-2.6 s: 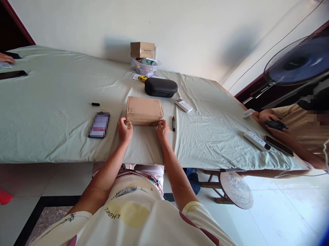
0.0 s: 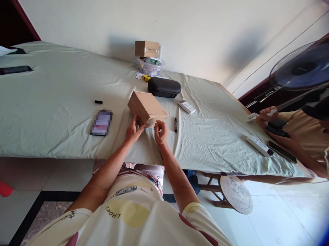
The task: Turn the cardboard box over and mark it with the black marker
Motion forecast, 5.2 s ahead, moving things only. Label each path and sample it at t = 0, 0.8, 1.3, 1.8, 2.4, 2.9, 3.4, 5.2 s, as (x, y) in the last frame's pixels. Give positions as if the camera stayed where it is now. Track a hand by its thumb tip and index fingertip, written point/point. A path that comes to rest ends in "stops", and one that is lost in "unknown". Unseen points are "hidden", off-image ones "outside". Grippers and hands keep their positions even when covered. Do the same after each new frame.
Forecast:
left hand: (145, 125)/(137, 114) (148, 128)/(138, 115) (146, 127)/(138, 115) (144, 125)/(139, 116) (137, 120)/(135, 115) (130, 116)/(131, 117) (136, 118)/(135, 117) (142, 123)/(133, 113)
right hand: (156, 124)/(154, 122) (149, 124)/(151, 121) (154, 121)/(151, 119) (166, 119)/(164, 117) (165, 119)/(164, 120) (153, 122)/(155, 125) (152, 125)/(157, 129) (144, 129)/(142, 129)

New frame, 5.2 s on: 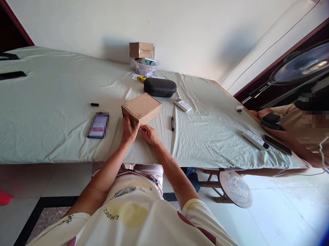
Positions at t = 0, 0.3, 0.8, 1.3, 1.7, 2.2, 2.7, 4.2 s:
left hand: (139, 123)/(129, 114) (142, 125)/(130, 113) (138, 123)/(137, 116) (132, 122)/(132, 115) (130, 120)/(130, 114) (130, 121)/(130, 114) (128, 120)/(127, 114) (137, 125)/(120, 113)
right hand: (141, 130)/(139, 129) (144, 125)/(145, 116) (142, 125)/(142, 116) (158, 121)/(165, 112) (155, 122)/(164, 112) (155, 122)/(165, 113) (154, 124)/(160, 116) (152, 123)/(160, 113)

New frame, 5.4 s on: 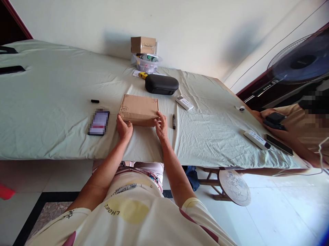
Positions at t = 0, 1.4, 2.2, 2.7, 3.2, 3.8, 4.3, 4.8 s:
black marker: (174, 122) hidden (174, 119) (161, 127) (159, 127) (169, 116) stops
left hand: (128, 123)/(118, 114) (128, 123)/(117, 113) (131, 123)/(127, 109) (131, 122)/(127, 109) (131, 123)/(127, 109) (132, 121)/(128, 110) (114, 117)/(105, 107) (108, 126)/(93, 122)
right hand: (154, 119)/(155, 112) (172, 115)/(171, 111) (168, 119)/(170, 115) (157, 125)/(157, 124) (156, 125)/(155, 125) (163, 119)/(167, 114) (167, 119)/(166, 115) (166, 118)/(165, 115)

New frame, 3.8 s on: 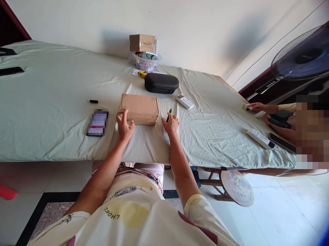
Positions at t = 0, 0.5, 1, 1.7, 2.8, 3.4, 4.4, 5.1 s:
smartphone with lit screen: (98, 123) (98, 123) (99, 119) (108, 112) (141, 121) (98, 114) (98, 120) (98, 120)
left hand: (132, 121)/(127, 110) (112, 118)/(103, 107) (107, 127)/(92, 123) (118, 122)/(100, 114) (149, 130)/(133, 122) (104, 122)/(92, 118) (116, 111)/(108, 104) (129, 111)/(126, 105)
right hand: (163, 118)/(167, 113) (167, 119)/(166, 114) (166, 118)/(165, 114) (168, 119)/(168, 116) (150, 145)/(144, 135) (167, 112)/(165, 112) (170, 115)/(169, 114) (157, 116)/(157, 111)

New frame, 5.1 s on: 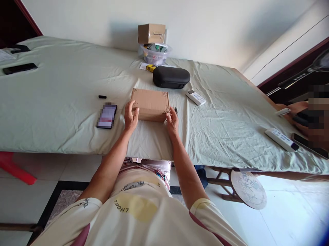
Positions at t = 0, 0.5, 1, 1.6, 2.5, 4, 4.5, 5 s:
brown cardboard box: (151, 105) (149, 104) (153, 103) (152, 102) (152, 105) (152, 98) (153, 99) (153, 102)
left hand: (137, 108)/(134, 101) (139, 112)/(130, 104) (151, 117)/(131, 103) (145, 113)/(129, 102) (139, 110)/(128, 102) (151, 116)/(139, 100) unknown
right hand: (166, 113)/(166, 108) (164, 119)/(163, 115) (155, 115)/(172, 105) (169, 113)/(170, 108) (170, 115)/(173, 105) (158, 118)/(163, 110) (170, 112)/(167, 114) (168, 113)/(166, 111)

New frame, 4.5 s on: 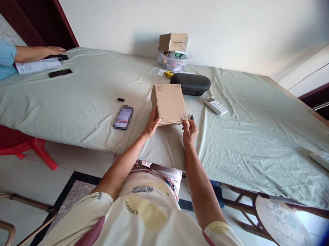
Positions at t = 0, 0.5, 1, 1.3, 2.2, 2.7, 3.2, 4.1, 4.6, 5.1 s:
right hand: (186, 120)/(182, 121) (183, 120)/(181, 118) (180, 122)/(179, 116) (183, 121)/(182, 117) (175, 121)/(178, 113) (169, 126)/(170, 123) (168, 128)/(169, 125) (169, 124)/(170, 112) (179, 108)/(178, 99) (178, 93)/(181, 86)

